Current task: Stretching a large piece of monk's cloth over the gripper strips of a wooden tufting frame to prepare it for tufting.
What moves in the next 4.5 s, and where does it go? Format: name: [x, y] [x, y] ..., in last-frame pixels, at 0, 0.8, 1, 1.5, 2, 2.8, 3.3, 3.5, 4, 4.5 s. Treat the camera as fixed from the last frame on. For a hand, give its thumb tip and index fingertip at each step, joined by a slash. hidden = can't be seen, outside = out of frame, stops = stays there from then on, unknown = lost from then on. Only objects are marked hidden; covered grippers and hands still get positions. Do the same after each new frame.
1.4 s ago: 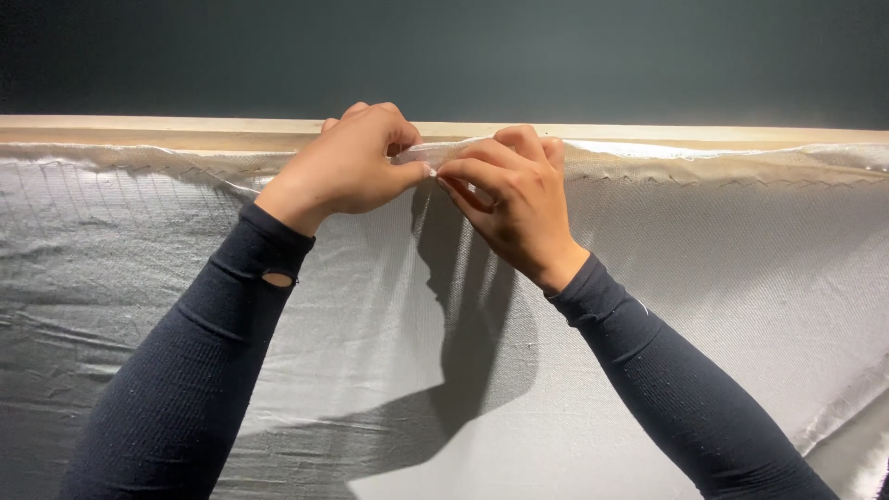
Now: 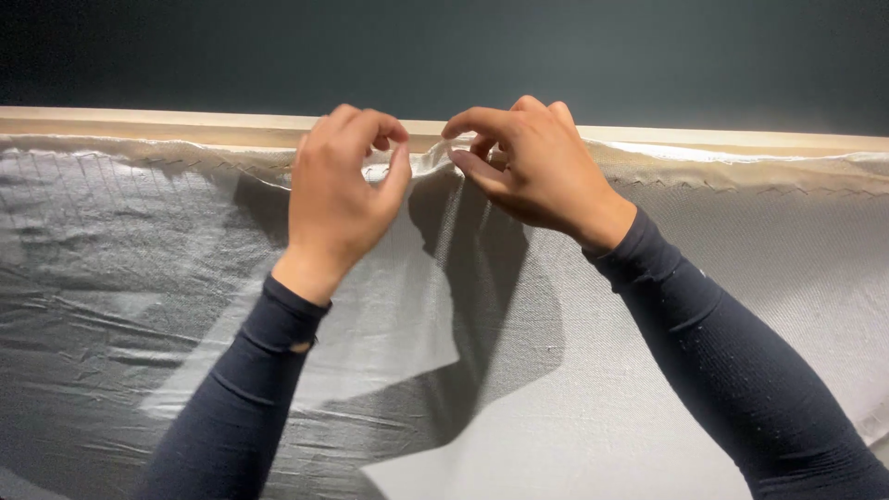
large white monk's cloth: [451, 319] [416, 320] [421, 323] [421, 317] [422, 315] [429, 314] [435, 313] [436, 310] stops
left hand: [405, 158]/[403, 148] [366, 198]/[338, 154] [326, 161]/[320, 124] [313, 141]/[312, 142] [307, 154]/[308, 152] [424, 183]/[401, 140] [436, 179]/[435, 146] [437, 170]/[436, 150] [439, 150]/[430, 124] [439, 164]/[426, 132]
right hand: [453, 156]/[450, 141] [432, 149]/[443, 149] [435, 155]/[444, 157] [435, 151]/[445, 157] [437, 162]/[439, 157] [449, 167]/[461, 153] [451, 164]/[451, 149] [448, 162]/[451, 147] [448, 159]/[465, 150] [452, 154]/[465, 147]

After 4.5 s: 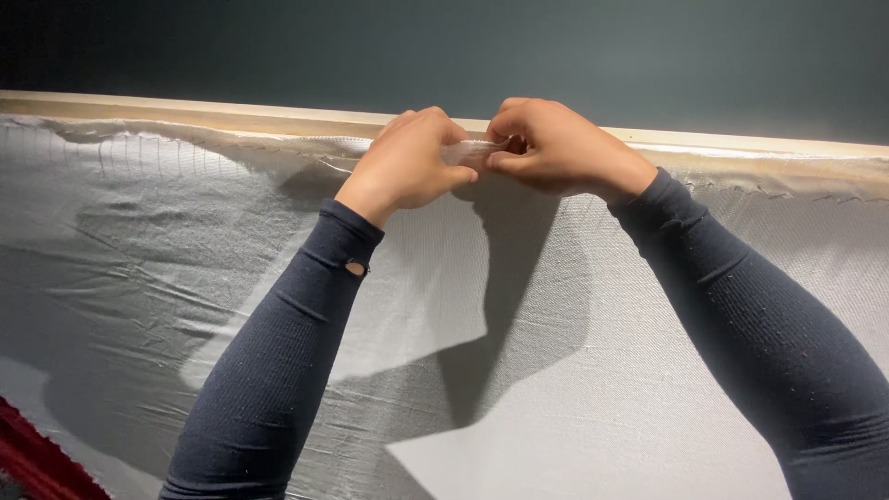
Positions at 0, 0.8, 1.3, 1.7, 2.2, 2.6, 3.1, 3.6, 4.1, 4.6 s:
large white monk's cloth: [472, 318] [477, 321] [476, 324] [475, 326] [471, 320] [466, 316] [474, 321] [463, 335] [467, 339] [479, 334]
left hand: [471, 174]/[459, 143] [477, 166]/[465, 136] [475, 169]/[466, 148] [476, 172]/[463, 152] [474, 165]/[462, 138] [467, 153]/[452, 131] [443, 130]/[438, 130] [477, 196]/[470, 190] [485, 193]/[478, 190] [481, 213]/[476, 175]
right hand: [484, 163]/[497, 157] [488, 161]/[507, 156] [486, 171]/[507, 166] [492, 176]/[503, 166] [490, 165]/[505, 155] [481, 161]/[493, 142] [523, 114]/[530, 107] [511, 172]/[512, 158] [519, 167]/[528, 161] [522, 161]/[531, 152]

